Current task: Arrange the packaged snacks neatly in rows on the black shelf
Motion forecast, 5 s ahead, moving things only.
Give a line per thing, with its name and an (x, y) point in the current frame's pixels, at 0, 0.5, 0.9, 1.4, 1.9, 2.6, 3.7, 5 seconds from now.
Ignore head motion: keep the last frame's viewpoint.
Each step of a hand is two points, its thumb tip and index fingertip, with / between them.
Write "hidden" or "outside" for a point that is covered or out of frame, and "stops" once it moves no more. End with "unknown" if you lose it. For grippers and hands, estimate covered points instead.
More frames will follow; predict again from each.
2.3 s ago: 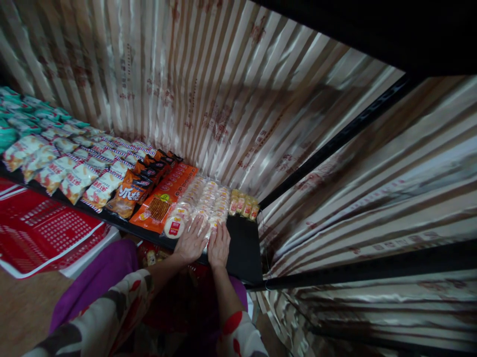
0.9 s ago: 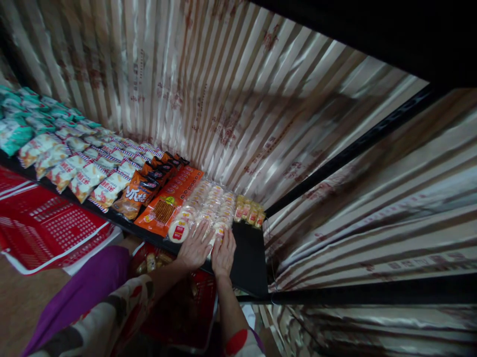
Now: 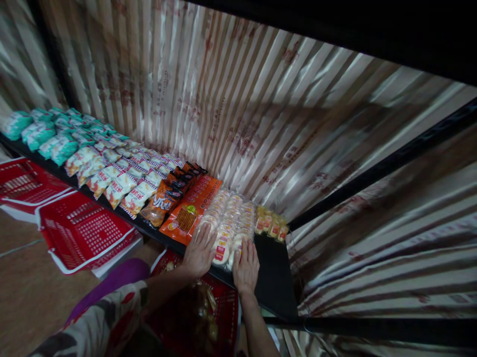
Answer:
left hand: (216, 252)/(218, 234) (216, 249)/(217, 230) (159, 222)/(161, 205) (123, 200)/(128, 186) (115, 196)/(119, 181) (85, 179)/(92, 166) (49, 152)/(60, 142) outside/(11, 125)
right hand: (238, 253)/(244, 241) (238, 254)/(248, 241) (180, 248)/(190, 230) (110, 202)/(124, 190) (104, 201)/(125, 194) (55, 200)/(90, 194) (41, 158)/(76, 161) (17, 127)/(50, 131)

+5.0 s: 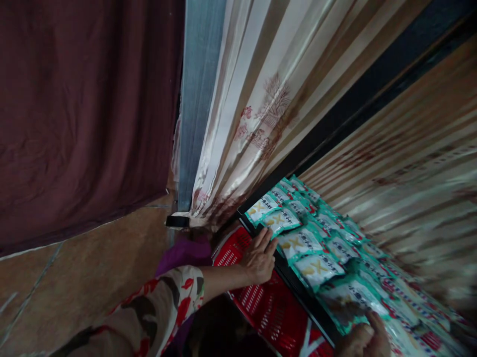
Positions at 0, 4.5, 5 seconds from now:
teal and white snack packet: (300, 245) (315, 240) (311, 242)
left hand: (275, 262)/(278, 240) (314, 253)/(318, 233) (310, 246)/(310, 226)

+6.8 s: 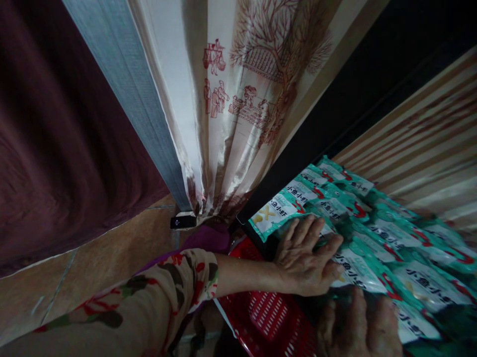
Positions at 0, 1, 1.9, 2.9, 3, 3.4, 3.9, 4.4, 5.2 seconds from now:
left hand: (340, 272)/(340, 237) (346, 277)/(347, 238) (339, 269)/(343, 235) (304, 218)/(298, 193) (304, 218)/(298, 193) (308, 235)/(306, 206) (308, 250)/(306, 216) (314, 256)/(312, 221) (326, 266)/(328, 236)
right hand: (326, 297)/(360, 291) (332, 298)/(364, 292) (334, 299)/(369, 294) (327, 244)/(326, 227) (326, 242)/(323, 226) (331, 230)/(328, 216) (325, 225)/(325, 217) (324, 223)/(322, 217) (355, 260)/(353, 239)

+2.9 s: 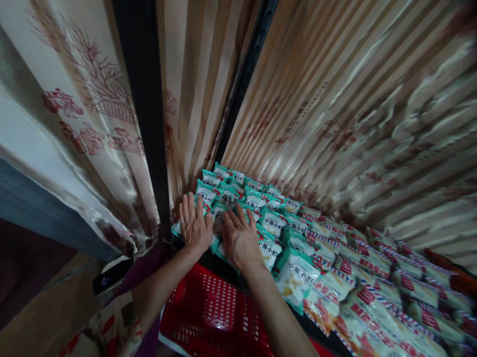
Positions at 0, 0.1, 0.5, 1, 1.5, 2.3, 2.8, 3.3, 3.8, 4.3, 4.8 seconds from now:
left hand: (209, 214)/(201, 197) (209, 214)/(201, 197) (213, 226)/(206, 205) (218, 236)/(209, 212) (223, 239)/(214, 214) (230, 242)/(224, 220) (246, 265)/(243, 237) (236, 281)/(244, 258) (228, 277)/(240, 256) (225, 277)/(239, 259) (232, 273)/(241, 254)
right hand: (224, 226)/(222, 214) (223, 225)/(221, 214) (224, 215)/(223, 205) (221, 213)/(222, 207) (221, 212)/(221, 207) (238, 229)/(235, 216) (264, 260)/(262, 241) (285, 304)/(290, 284) (262, 273)/(264, 250) (254, 257)/(258, 240) (247, 226)/(239, 214)

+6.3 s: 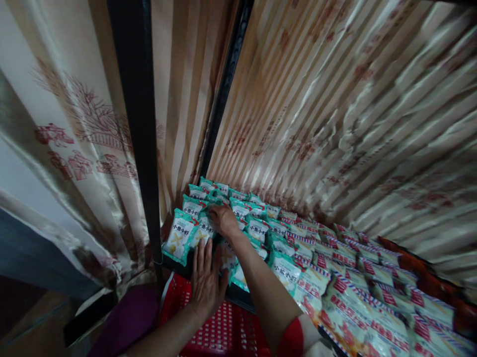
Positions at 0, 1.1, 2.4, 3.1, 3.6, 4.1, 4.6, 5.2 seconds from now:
teal and white snack packet: (223, 252) (227, 246) (227, 249) (231, 249) (229, 244) stops
left hand: (224, 270)/(221, 247) (224, 269)/(216, 246) (229, 275)/(233, 255) (233, 269)/(236, 256) (234, 264)/(244, 257) (248, 280)/(252, 266) (249, 281)/(257, 266) (255, 284)/(259, 264)
right hand: (212, 214)/(208, 217) (236, 257)/(243, 239) (250, 284)/(252, 264) (250, 279)/(245, 262) (253, 280)/(254, 259) (256, 281)/(260, 258) (259, 277)/(263, 255) (236, 208)/(235, 202)

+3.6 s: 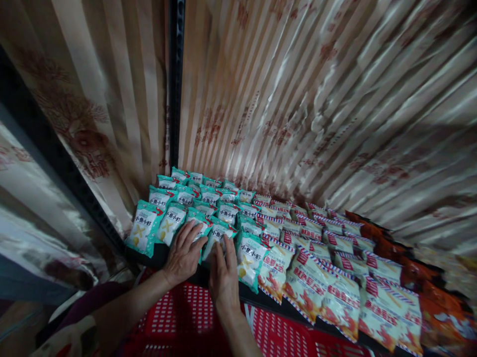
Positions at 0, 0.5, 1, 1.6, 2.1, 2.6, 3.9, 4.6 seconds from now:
left hand: (198, 248)/(208, 240) (212, 262)/(217, 248) (215, 263)/(222, 247) (220, 265)/(223, 245) (218, 265)/(222, 246) (218, 264)/(222, 245) (217, 263)/(223, 244) (218, 264)/(221, 248)
right hand: (217, 261)/(216, 241) (220, 261)/(222, 238) (222, 258)/(224, 236) (204, 194)/(205, 189) (210, 196)/(211, 189) (209, 195)/(209, 192) (208, 196)/(208, 191) (215, 197)/(212, 194)

